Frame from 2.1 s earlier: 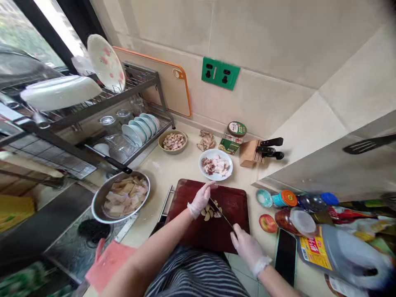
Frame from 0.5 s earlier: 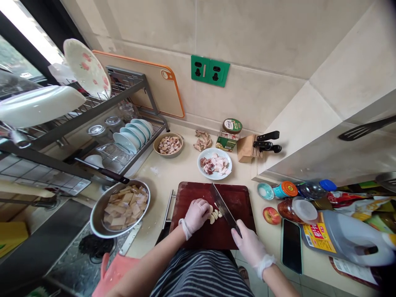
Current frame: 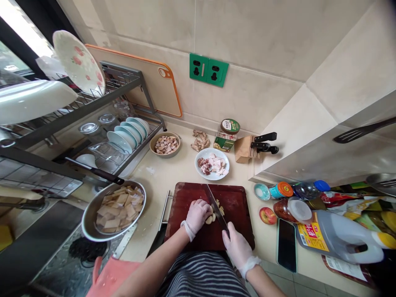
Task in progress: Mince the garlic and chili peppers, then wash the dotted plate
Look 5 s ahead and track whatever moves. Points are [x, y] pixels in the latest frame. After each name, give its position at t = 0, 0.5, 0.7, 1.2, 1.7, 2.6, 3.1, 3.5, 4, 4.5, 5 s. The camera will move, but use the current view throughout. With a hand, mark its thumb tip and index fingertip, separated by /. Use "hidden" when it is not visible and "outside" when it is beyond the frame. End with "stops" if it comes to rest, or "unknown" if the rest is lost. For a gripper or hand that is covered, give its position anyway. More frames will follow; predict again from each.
garlic pieces: [213, 214] [212, 215] [213, 213] [215, 213] [214, 214] [218, 210] [220, 209] [220, 210] [220, 209] [222, 207] [217, 214]
left hand: [212, 211]/[209, 212] [212, 210]/[210, 211] [213, 207]/[212, 207] [214, 206]/[213, 207] [214, 206]/[213, 207] [213, 217]/[209, 215] [216, 214]/[214, 217] [210, 212]/[210, 212] [214, 214]/[213, 214] [214, 211]/[212, 214] [206, 202]/[207, 202]

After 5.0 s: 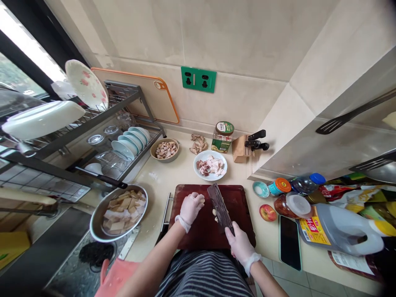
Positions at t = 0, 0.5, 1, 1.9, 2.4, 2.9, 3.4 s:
cleaver with black handle: [220, 208] [220, 211] [223, 206] [216, 226] [246, 218] [241, 211] [234, 207]
garlic pieces: [216, 214] [220, 207] [218, 213] [223, 212] [224, 218] [228, 214] [226, 210]
left hand: [204, 203]/[205, 203] [211, 214]/[210, 216] [212, 211]/[212, 213] [224, 207]/[226, 209] [221, 228]/[231, 218] [229, 214]/[229, 203] [224, 216]/[226, 207]
right hand: [229, 227]/[229, 223] [230, 230]/[229, 230] [233, 227]/[232, 226] [236, 241]/[234, 233] [252, 244]/[253, 240] [244, 231]/[247, 229] [243, 229]/[243, 224]

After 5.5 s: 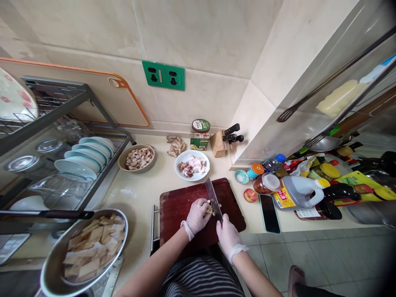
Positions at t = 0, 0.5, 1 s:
left hand: [209, 213]/[210, 210] [210, 208]/[210, 208] [206, 202]/[208, 198]

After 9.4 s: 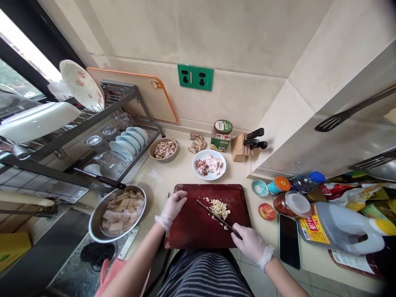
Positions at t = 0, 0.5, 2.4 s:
cleaver with black handle: [216, 216] [219, 228] hidden
left hand: [187, 199]/[188, 195] [221, 225]/[227, 218] [223, 207]/[223, 205]
right hand: [235, 232]/[233, 233] [244, 228]/[241, 223] unknown

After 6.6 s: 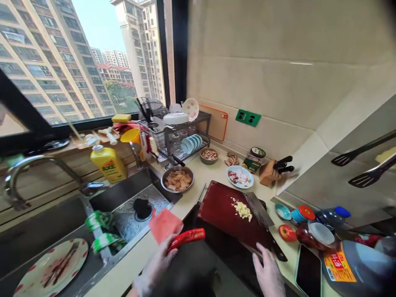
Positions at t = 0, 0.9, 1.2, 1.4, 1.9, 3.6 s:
cleaver with black handle: [260, 212] [247, 206] [237, 208] [238, 209] [231, 212] [245, 223]
right hand: [254, 251]/[255, 242] [257, 227]/[255, 223] [245, 225]/[242, 224] [247, 225]/[243, 225] [242, 230]/[238, 227] [255, 241]/[253, 243]

